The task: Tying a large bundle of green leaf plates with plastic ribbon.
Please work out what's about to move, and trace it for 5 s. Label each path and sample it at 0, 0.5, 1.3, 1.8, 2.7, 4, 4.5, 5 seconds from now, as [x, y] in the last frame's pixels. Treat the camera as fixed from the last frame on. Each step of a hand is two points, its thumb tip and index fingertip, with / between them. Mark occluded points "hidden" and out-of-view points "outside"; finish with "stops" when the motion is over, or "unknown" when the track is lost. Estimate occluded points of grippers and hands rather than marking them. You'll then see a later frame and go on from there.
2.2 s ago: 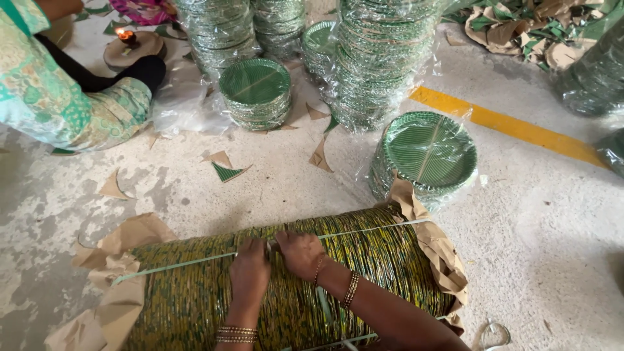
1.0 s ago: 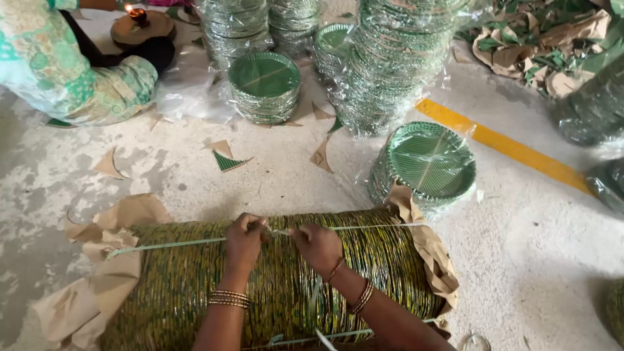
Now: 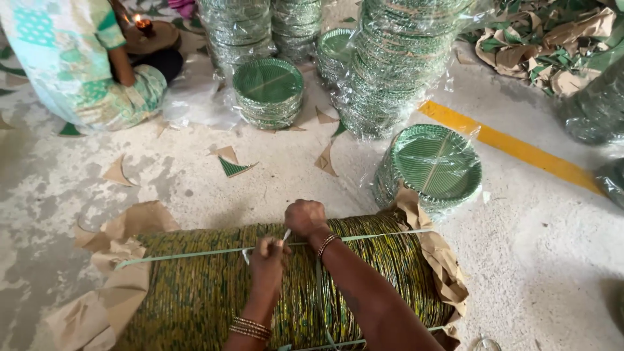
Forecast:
large bundle of green leaf plates: [288, 288] [284, 291] [289, 285] [273, 272] [262, 263] [264, 258] stops
pale green plastic ribbon: [287, 236] [300, 229] [278, 274] [294, 250] [290, 299] [297, 266] [300, 261] [300, 260]
left hand: [277, 243]/[279, 241] [279, 314]/[254, 282] [280, 326]/[265, 285] [282, 269]/[256, 222] [285, 238]/[260, 214] [286, 238]/[261, 213] stops
right hand: [291, 218]/[299, 224] [298, 206]/[317, 226] [250, 225]/[263, 235] [305, 271]/[306, 272] [306, 336]/[300, 318] [306, 266]/[307, 265] [312, 258]/[310, 256] [309, 267]/[310, 265]

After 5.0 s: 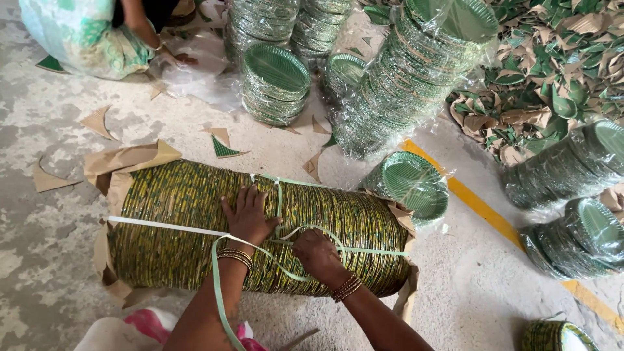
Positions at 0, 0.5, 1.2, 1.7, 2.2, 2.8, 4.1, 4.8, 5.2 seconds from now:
pale green plastic ribbon: [288, 244] [305, 270] [271, 267] [271, 253] [272, 229] [284, 258] [303, 225] [316, 240] [309, 228]
left hand: [284, 219]/[263, 192] [282, 218]/[262, 192] [280, 219]/[261, 193] [281, 219]/[263, 192] [281, 217]/[262, 190] [278, 218]/[260, 191] [280, 215]/[261, 190] [281, 214]/[262, 189] [279, 209]/[278, 191]
right hand: [294, 252]/[296, 251] [313, 259]/[303, 255] [269, 289]/[260, 292] unknown

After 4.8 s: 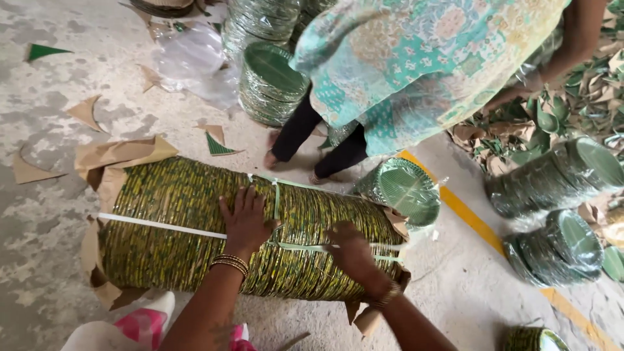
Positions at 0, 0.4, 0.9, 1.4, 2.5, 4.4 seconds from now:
large bundle of green leaf plates: [249, 232] [248, 229] [251, 217] [257, 221] [256, 248] [248, 238]
pale green plastic ribbon: [312, 248] [304, 234] [285, 194] [280, 192] [293, 293] [342, 225]
left hand: [279, 221]/[260, 195] [277, 215]/[277, 197] [260, 219]/[277, 205] [260, 224]/[278, 205] [262, 239]/[270, 218] [155, 280]/[119, 284]
right hand: [334, 247]/[333, 236] [330, 224]/[326, 226] [297, 159]/[295, 160] [299, 158]/[296, 154] [278, 339]/[281, 337] [371, 272]/[377, 265]

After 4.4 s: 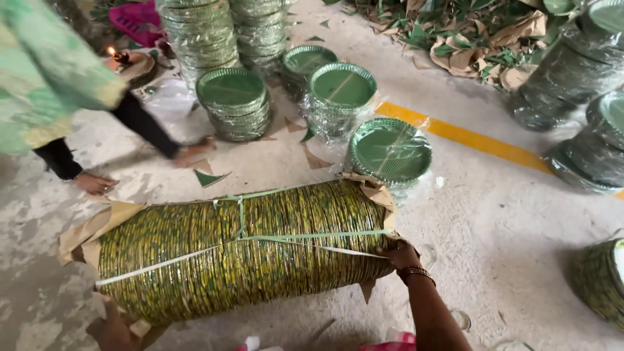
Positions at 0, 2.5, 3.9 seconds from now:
large bundle of green leaf plates: [244, 253] [254, 235] [230, 295]
pale green plastic ribbon: [283, 237] [283, 237] [280, 220]
left hand: [173, 312]/[148, 322] [84, 208]/[103, 232] [246, 272]/[233, 253]

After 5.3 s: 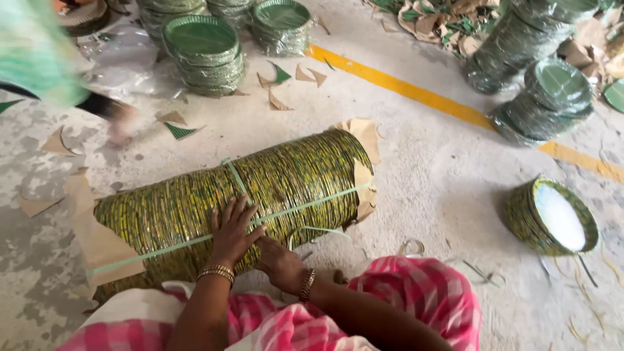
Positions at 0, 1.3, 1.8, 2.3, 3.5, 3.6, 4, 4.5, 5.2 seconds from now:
pale green plastic ribbon: [291, 237] [266, 231] [268, 232] [271, 226] [306, 182] [301, 196] [288, 178] [214, 174] [173, 244]
left hand: [263, 227]/[255, 205] [249, 223]/[254, 221] [251, 220]/[252, 219] [251, 218]/[251, 220] [250, 221]/[253, 219] [251, 222]/[254, 219] [248, 221]/[251, 217] [248, 223]/[247, 203] [256, 231]/[253, 207]
right hand: [257, 268]/[261, 264] [279, 228]/[275, 224] [270, 223]/[267, 218] [270, 222]/[259, 214] [375, 173]/[382, 158] [336, 183]/[345, 186] [286, 183]/[290, 192] [236, 192]/[235, 197] [208, 250]/[209, 251]

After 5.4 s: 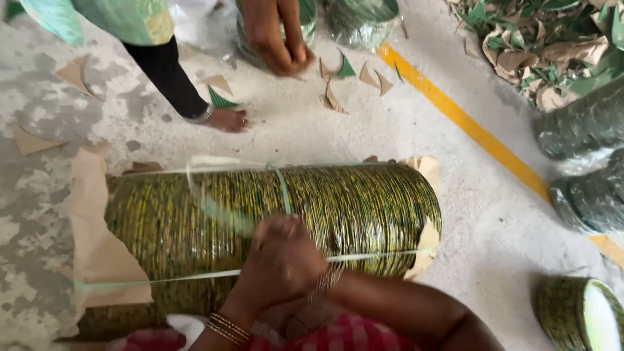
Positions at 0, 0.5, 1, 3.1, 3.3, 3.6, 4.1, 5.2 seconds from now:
large bundle of green leaf plates: [268, 239] [268, 242] [265, 243] [287, 222] [292, 229] [287, 248] [289, 245] [296, 239]
pale green plastic ribbon: [229, 216] [295, 194] [299, 198] [289, 228] [296, 220] [295, 289] [292, 296] [295, 237]
left hand: [312, 280]/[298, 227] [292, 295]/[292, 268] [287, 292]/[285, 268] [285, 260]/[278, 254] [274, 253]/[269, 246] [291, 281]/[286, 280] [288, 280]/[284, 281] [295, 266]/[287, 270]
right hand: [261, 230]/[262, 232] [287, 126]/[286, 132] [314, 122]/[311, 131] [260, 256]/[261, 240] [283, 298]/[282, 273] [334, 281]/[321, 259] [370, 260]/[339, 265] [294, 296]/[289, 289]

